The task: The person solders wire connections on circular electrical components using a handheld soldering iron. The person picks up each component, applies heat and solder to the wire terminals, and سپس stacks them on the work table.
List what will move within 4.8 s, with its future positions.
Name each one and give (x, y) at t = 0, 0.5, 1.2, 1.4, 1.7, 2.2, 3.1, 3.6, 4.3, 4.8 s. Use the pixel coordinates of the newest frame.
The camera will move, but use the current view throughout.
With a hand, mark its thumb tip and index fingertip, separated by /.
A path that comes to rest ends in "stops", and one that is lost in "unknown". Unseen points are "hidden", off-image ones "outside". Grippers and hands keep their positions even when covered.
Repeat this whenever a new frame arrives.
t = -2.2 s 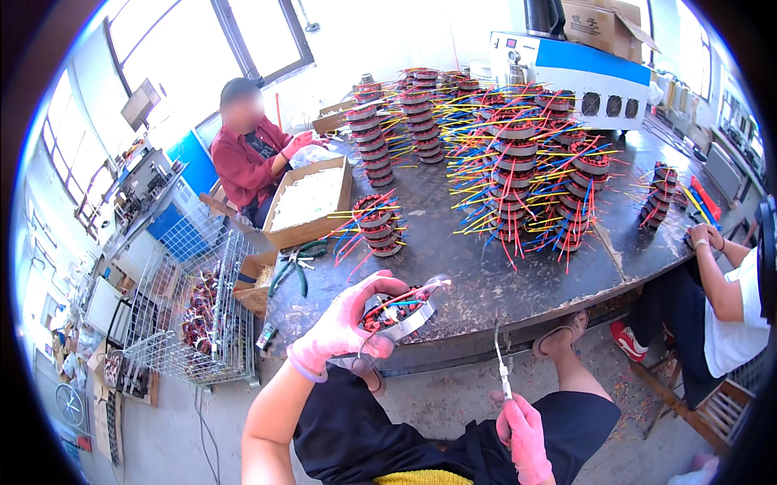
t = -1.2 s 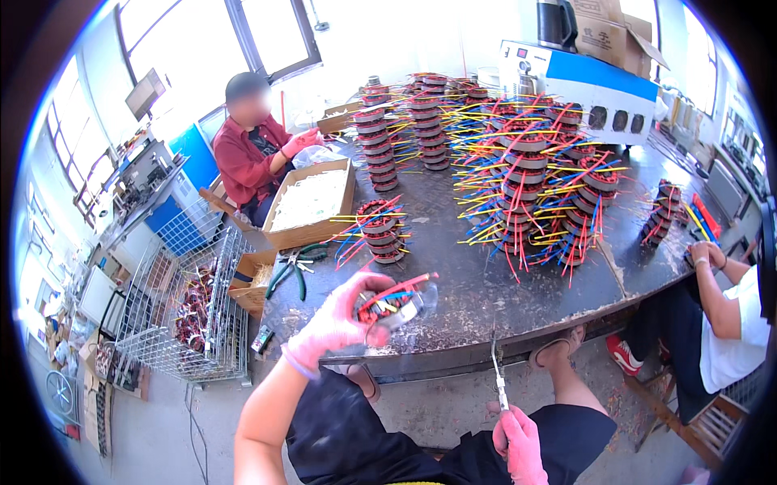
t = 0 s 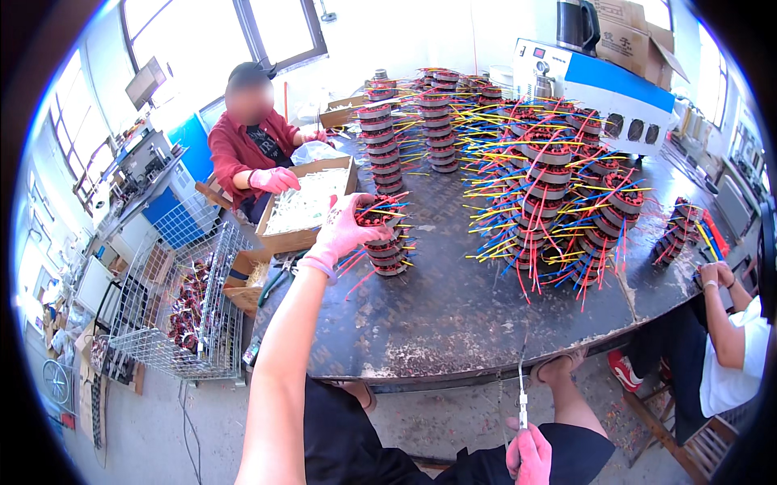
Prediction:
slim gas soldering torch: (523, 407) (523, 411) (519, 412) (521, 413) (519, 413) (523, 415) (526, 420) (563, 424) (584, 421) (585, 421)
left hand: (388, 235)/(373, 202) (382, 231)/(374, 201) (381, 235)/(368, 192) (384, 241)/(375, 196) (382, 240)/(374, 196) (389, 238)/(377, 193) (372, 219)/(359, 183) (514, 299)/(498, 275) (506, 259)/(492, 242) (518, 252)/(473, 239)
right hand: (525, 429)/(514, 448) (524, 431)/(515, 453) (510, 447)/(503, 442) (509, 446)/(503, 440) (509, 447)/(500, 442) (522, 435)/(514, 451) (533, 444)/(520, 462) (561, 444)/(547, 456) (583, 439)/(569, 456) (584, 439)/(571, 457)

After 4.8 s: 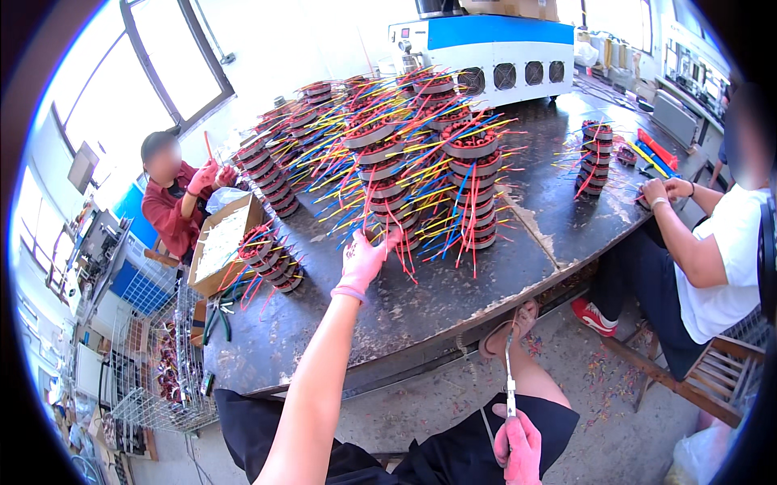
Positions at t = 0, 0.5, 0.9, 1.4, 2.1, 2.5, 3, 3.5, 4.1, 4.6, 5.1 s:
slim gas soldering torch: (510, 395) (507, 396) (506, 395) (509, 397) (503, 397) (505, 398) (495, 397) (515, 390) (457, 406) (375, 421) (373, 423)
round stator with colored wires: (369, 131) (369, 131) (369, 131) (369, 131) (369, 131) (369, 131) (369, 131) (371, 138) (293, 302) (300, 351) (299, 350)
tall stack of wired stators: (387, 192) (386, 192) (389, 192) (396, 194) (394, 200) (395, 204) (383, 213) stops
left hand: (401, 236)/(363, 236) (411, 241)/(371, 236) (399, 248)/(387, 236) (405, 246)/(391, 231) (398, 255)/(392, 234) (401, 256)/(393, 240) (364, 292)/(335, 262) (389, 149)/(372, 119) (308, 334)/(286, 265) (311, 377)/(293, 326) (325, 375)/(297, 323)
right hand: (513, 415)/(502, 437) (511, 416)/(499, 436) (508, 417)/(491, 422) (509, 418)/(498, 439) (506, 420)/(496, 443) (508, 420)/(498, 445) (497, 422)/(485, 438) (517, 412)/(505, 433) (459, 432)/(446, 424) (377, 442)/(375, 438) (375, 444)/(372, 441)

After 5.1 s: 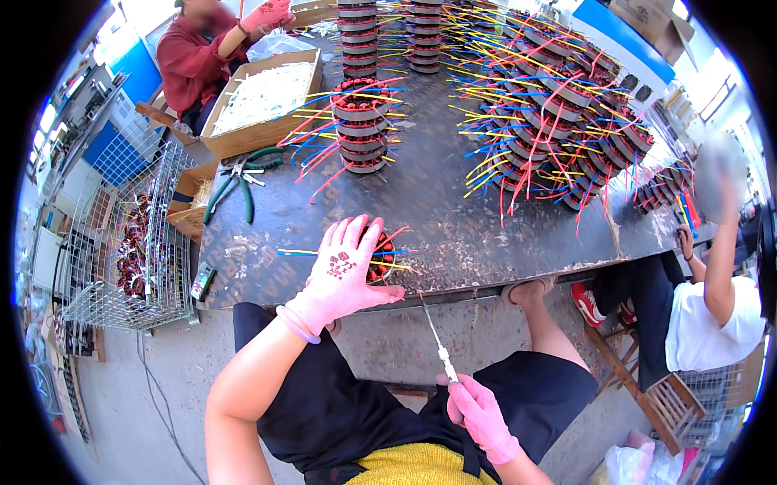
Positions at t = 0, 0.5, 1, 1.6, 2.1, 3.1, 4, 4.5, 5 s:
slim gas soldering torch: (447, 361) (433, 366) stops
left hand: (396, 294)/(377, 220) (364, 290)/(372, 222) (365, 290)/(374, 220) (351, 290)/(368, 221) (363, 290)/(370, 221) stops
right hand: (452, 387)/(437, 382) (441, 390)/(425, 385) stops

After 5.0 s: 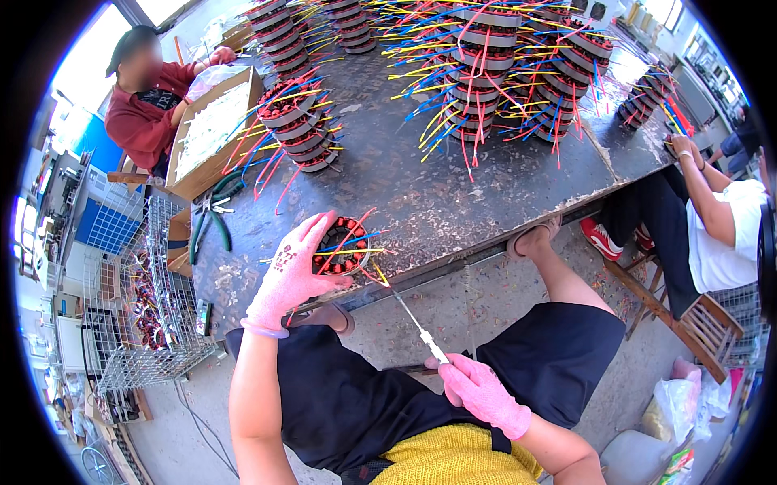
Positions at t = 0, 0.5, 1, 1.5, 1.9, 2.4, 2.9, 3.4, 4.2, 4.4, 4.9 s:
slim gas soldering torch: (432, 344) (431, 344) (431, 344) (430, 344) (438, 341) (436, 336) (436, 336) (437, 336) (444, 332) (447, 333) (450, 333)
round stator with colored wires: (340, 246) (340, 246) (340, 245) (340, 245) (340, 246) (344, 257) (344, 258) (345, 258) stops
right hand: (443, 368)/(428, 367) (442, 369)/(427, 368) (442, 368)/(427, 367) (441, 368)/(427, 367) (448, 366)/(433, 363) (448, 363)/(431, 360) (446, 362)/(430, 358) (447, 361)/(431, 357) (455, 357)/(440, 354) (455, 355)/(454, 367) (460, 354)/(464, 372)

